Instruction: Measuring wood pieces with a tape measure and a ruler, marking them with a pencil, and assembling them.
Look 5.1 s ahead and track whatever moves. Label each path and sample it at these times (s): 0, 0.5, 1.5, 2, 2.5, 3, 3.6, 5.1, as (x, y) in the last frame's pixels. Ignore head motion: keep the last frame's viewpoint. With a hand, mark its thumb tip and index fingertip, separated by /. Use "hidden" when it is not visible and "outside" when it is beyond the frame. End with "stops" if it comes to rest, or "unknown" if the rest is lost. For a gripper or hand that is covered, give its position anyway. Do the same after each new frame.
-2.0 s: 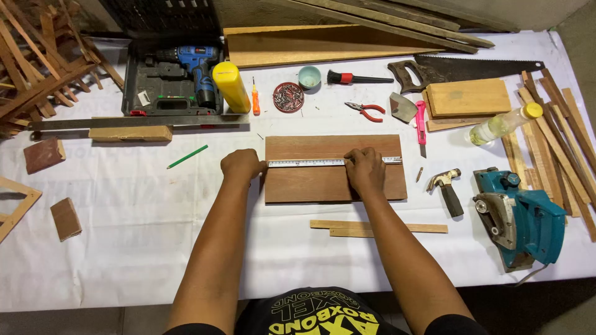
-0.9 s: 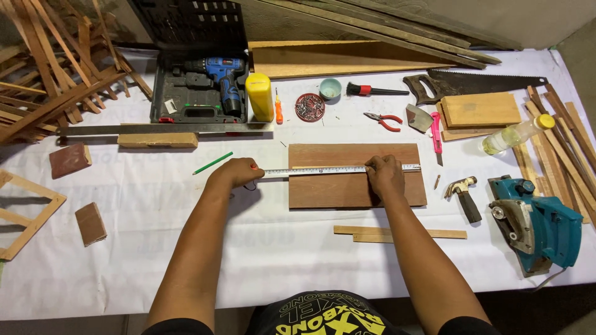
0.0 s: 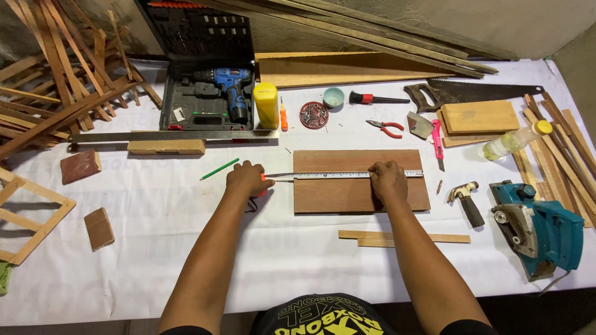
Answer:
green pencil: (220, 168) (220, 168) (220, 168) (234, 156) (254, 146) (367, 154) (427, 165) (424, 164)
left hand: (273, 185)/(260, 172) (301, 181)/(290, 171) (234, 170)/(228, 160) (221, 175)/(218, 172) (245, 162)/(243, 158) (341, 175)/(336, 166) (388, 180)/(391, 174) (387, 179)/(387, 173)
right hand: (370, 174)/(371, 170) (373, 174)/(372, 166) (240, 172)/(237, 162) (224, 177)/(221, 169) (249, 158)/(256, 160) (347, 165)/(348, 167) (414, 177)/(416, 177) (412, 176)/(415, 177)

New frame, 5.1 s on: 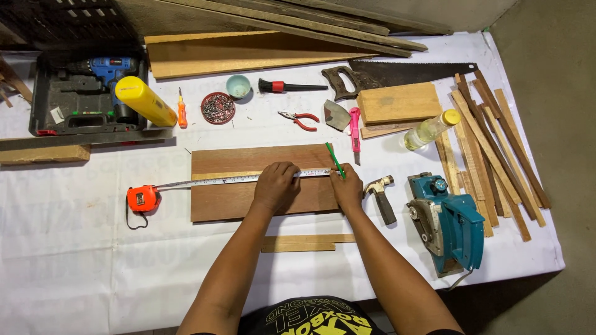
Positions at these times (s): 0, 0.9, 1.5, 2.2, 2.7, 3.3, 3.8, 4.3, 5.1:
orange tape measure: (143, 198) (143, 198) (143, 198) (143, 198) (143, 198) (143, 198) (133, 199) (122, 206) (123, 201)
green pencil: (335, 160) (335, 161) (338, 162) (317, 162) (332, 159) (294, 184) (232, 193) (227, 189) (230, 187)
left hand: (297, 177)/(296, 171) (294, 182)/(293, 172) (291, 182)/(292, 177) (286, 181)/(291, 175) (285, 182)/(290, 175) (261, 187)/(258, 172) (193, 190)/(192, 178) (179, 187)/(183, 183) (192, 183)/(186, 178)
right hand: (331, 171)/(335, 171) (333, 172)/(337, 173) (336, 169)/(341, 174) (302, 166)/(306, 169) (317, 155)/(314, 154) (293, 181)/(290, 171) (228, 190)/(226, 181) (221, 184)/(222, 177) (225, 185)/(225, 175)

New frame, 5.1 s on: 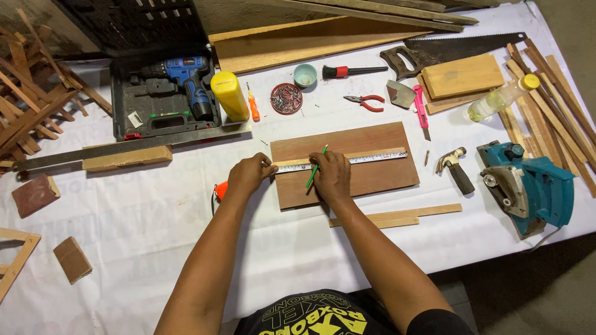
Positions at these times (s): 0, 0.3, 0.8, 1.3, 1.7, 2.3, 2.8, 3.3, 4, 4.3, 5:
orange tape measure: (222, 190) (222, 188) (223, 188) (228, 189) hidden hidden hidden hidden (229, 187) (244, 185) (241, 194)
green pencil: (316, 167) (316, 168) (338, 166) (360, 149) (355, 148) (356, 148) (331, 152) (323, 152) (315, 163) (305, 169) (301, 181)
left hand: (277, 168)/(267, 165) (277, 166)/(268, 169) (277, 167)/(269, 169) (277, 167)/(270, 168) (277, 167)/(269, 169) (277, 167)/(269, 168) (276, 168)/(269, 169) (277, 167)/(271, 169) (283, 172)/(271, 172) (270, 188)/(262, 163) (258, 196)/(245, 175)
right hand: (314, 166)/(312, 156) (313, 164)/(313, 155) (329, 154)/(329, 145) (348, 147)/(347, 152) (344, 148)/(345, 153) (345, 145)/(344, 150) (319, 153)/(320, 157) (310, 153)/(314, 158) (307, 161)/(306, 155) (298, 171)/(299, 159) (292, 173)/(297, 172)

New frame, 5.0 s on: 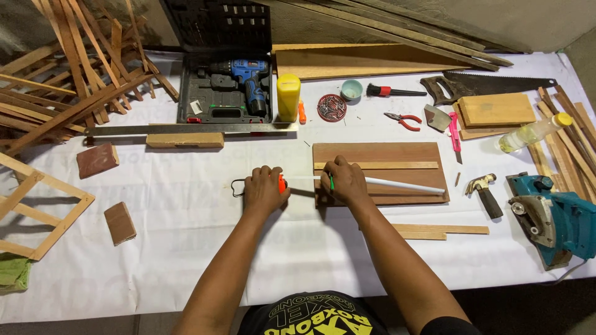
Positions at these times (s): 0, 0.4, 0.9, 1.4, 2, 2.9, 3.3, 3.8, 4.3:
orange tape measure: (278, 183) (274, 187) (275, 186) (293, 187) (266, 170) (253, 175) stops
green pencil: (332, 182) (327, 186) (328, 187) (322, 186) (289, 166) hidden hidden (282, 176) (282, 176)
long steel ruler: (190, 129) (190, 129) (190, 129) (190, 129) (190, 129) (190, 129) (190, 129) (198, 127) (211, 132)
left hand: (287, 192)/(278, 171) (283, 188)/(272, 182) (283, 187)/(273, 181) (302, 196)/(290, 179) (270, 181)/(268, 156) (287, 169)/(282, 151) (236, 146)/(230, 133) (209, 139)/(205, 126) (214, 143)/(208, 127)
right hand: (324, 174)/(329, 174) (323, 185)/(319, 180) (317, 184)/(319, 182) (316, 184)/(314, 176) (289, 180)/(285, 163) (293, 172)/(288, 156) (248, 146)/(242, 132) (228, 134)/(221, 127) (242, 147)/(237, 130)

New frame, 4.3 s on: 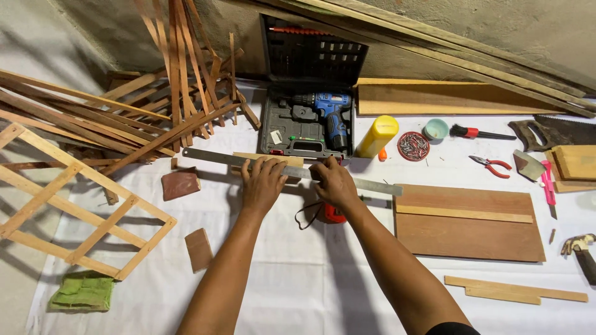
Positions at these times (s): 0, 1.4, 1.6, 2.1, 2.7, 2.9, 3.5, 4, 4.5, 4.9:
green pencil: (358, 220) (358, 220) (358, 220) (358, 220) (358, 220) (358, 220) (347, 220) (410, 218) (499, 226) (500, 230)
long steel ruler: (292, 171) (486, 232) (480, 231) (475, 228) (481, 228) (481, 228) (481, 228) (481, 228) (481, 228) (486, 230)
left hand: (287, 178)/(283, 162) (470, 232)/(469, 210) (466, 231)/(462, 209) (463, 232)/(460, 209) (412, 229)/(406, 213) (371, 227)/(363, 219) (353, 228)/(347, 222) (404, 217)/(394, 201) (477, 213)/(472, 207) (476, 233)/(469, 212)
right hand: (316, 185)/(313, 167) (469, 253)/(479, 237) (465, 251)/(476, 238) (459, 253)/(478, 235) (416, 242)/(420, 224) (375, 243)/(377, 224) (351, 232)/(355, 231) (415, 240)/(414, 233) (511, 243)/(518, 227) (496, 220)/(487, 217)

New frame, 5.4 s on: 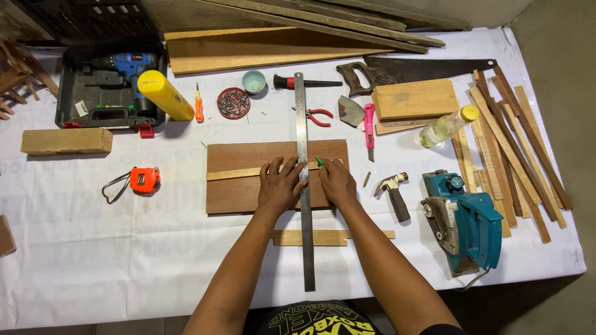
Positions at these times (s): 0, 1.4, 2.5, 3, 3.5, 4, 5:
green pencil: (320, 163) (335, 150) (338, 160) (318, 172) (284, 176) (282, 184) (291, 169)
long steel ruler: (304, 177) (304, 176) (305, 178) (307, 179) (266, 175) (264, 185) (273, 183)
left hand: (305, 182)/(303, 163) (307, 180)/(300, 160) (307, 182)/(300, 162) (305, 181)/(303, 172) (269, 183)/(265, 171) (265, 190)/(263, 175) (276, 190)/(274, 166)
right hand: (321, 168)/(320, 159) (329, 154)/(327, 157) (332, 160)/(334, 171) (307, 176)/(310, 178) (273, 178)/(275, 178) (275, 184)/(277, 180) (293, 165)/(290, 164)

